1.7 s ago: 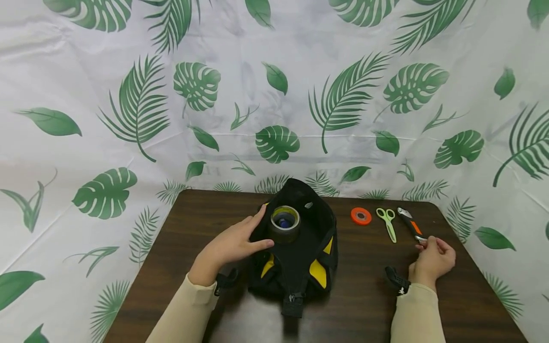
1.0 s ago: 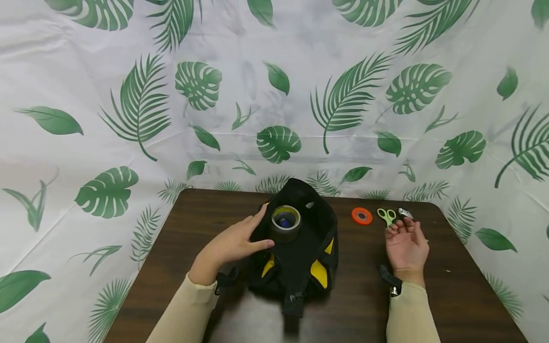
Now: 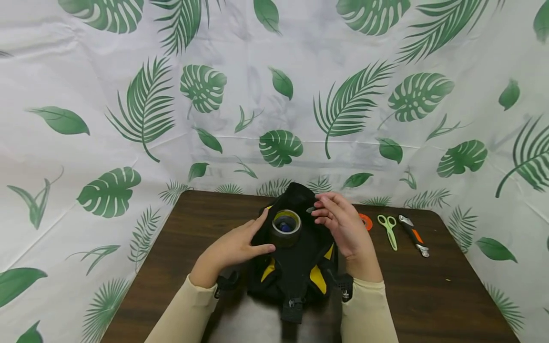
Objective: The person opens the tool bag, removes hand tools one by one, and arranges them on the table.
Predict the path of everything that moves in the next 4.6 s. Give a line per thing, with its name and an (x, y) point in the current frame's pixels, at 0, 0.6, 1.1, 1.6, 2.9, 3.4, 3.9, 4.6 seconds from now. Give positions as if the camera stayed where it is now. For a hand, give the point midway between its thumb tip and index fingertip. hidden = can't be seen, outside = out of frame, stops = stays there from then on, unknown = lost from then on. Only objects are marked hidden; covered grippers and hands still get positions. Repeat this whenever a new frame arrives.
white tape roll with yellow core: (287, 222) (287, 222) (287, 222) (284, 222) (286, 218) (288, 213) (299, 208) (317, 212)
right hand: (321, 197) (291, 202) (289, 209) (287, 216) (289, 216) (290, 209) (304, 207) (323, 212)

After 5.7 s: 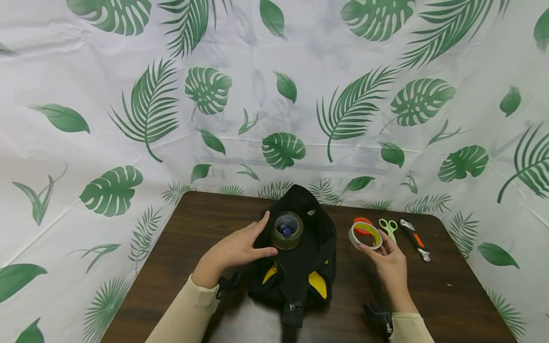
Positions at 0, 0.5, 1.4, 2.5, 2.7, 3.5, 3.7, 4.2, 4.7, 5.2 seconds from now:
white tape roll with yellow core: (365, 237) (367, 254) stops
right hand: (372, 235) (373, 251) (374, 254) (380, 249) (383, 247) (354, 243) (345, 241) (341, 228) (314, 216) (295, 207)

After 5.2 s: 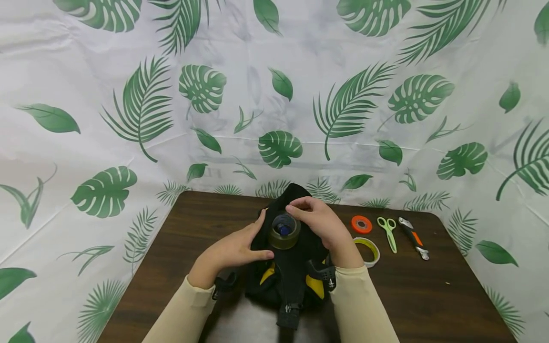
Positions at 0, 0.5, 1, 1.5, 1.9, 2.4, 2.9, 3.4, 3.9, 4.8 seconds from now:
blue and white glue stick: (283, 230) (283, 230) (283, 230) (282, 228) (285, 226) (288, 222) (292, 219) (297, 221) (319, 226) (397, 255)
right hand: (291, 207) (280, 223) (280, 228) (281, 232) (282, 231) (288, 222) (299, 222) (305, 224) (327, 230) (401, 264)

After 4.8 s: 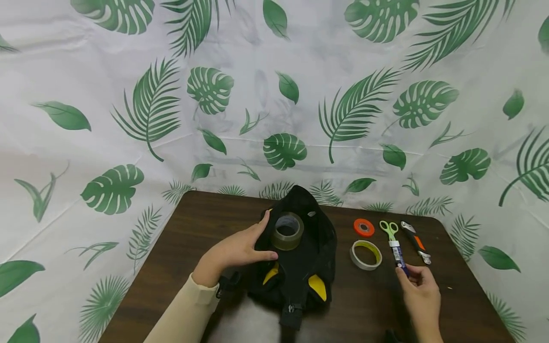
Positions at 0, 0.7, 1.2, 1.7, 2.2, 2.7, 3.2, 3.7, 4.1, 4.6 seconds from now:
blue and white glue stick: (399, 258) (404, 272) (403, 271) (401, 270) stops
right hand: (403, 267) (411, 281) (408, 278) (405, 275) (405, 272) (407, 265) (381, 251) (358, 233) (329, 221) (296, 210)

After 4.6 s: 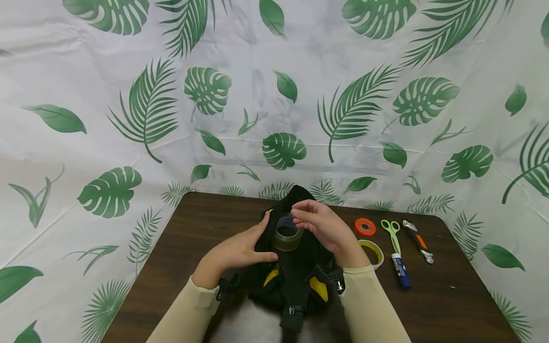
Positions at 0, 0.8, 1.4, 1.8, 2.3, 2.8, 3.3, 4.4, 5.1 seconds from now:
wide clear yellowish packing tape roll: (287, 232) (287, 232) (286, 232) (287, 233) (286, 234) (285, 235) (288, 232) (314, 219) (365, 234)
right hand: (296, 210) (289, 214) (293, 220) (294, 224) (291, 229) (288, 230) (290, 225) (319, 214) (371, 231)

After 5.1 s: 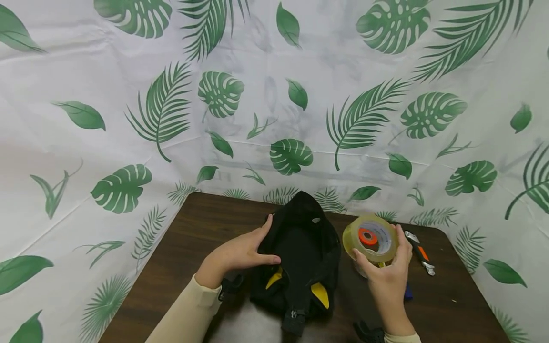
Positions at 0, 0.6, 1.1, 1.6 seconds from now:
wide clear yellowish packing tape roll: (371, 241) (424, 275) (447, 287) (445, 286)
right hand: (376, 239) (435, 270) (458, 281) (457, 282)

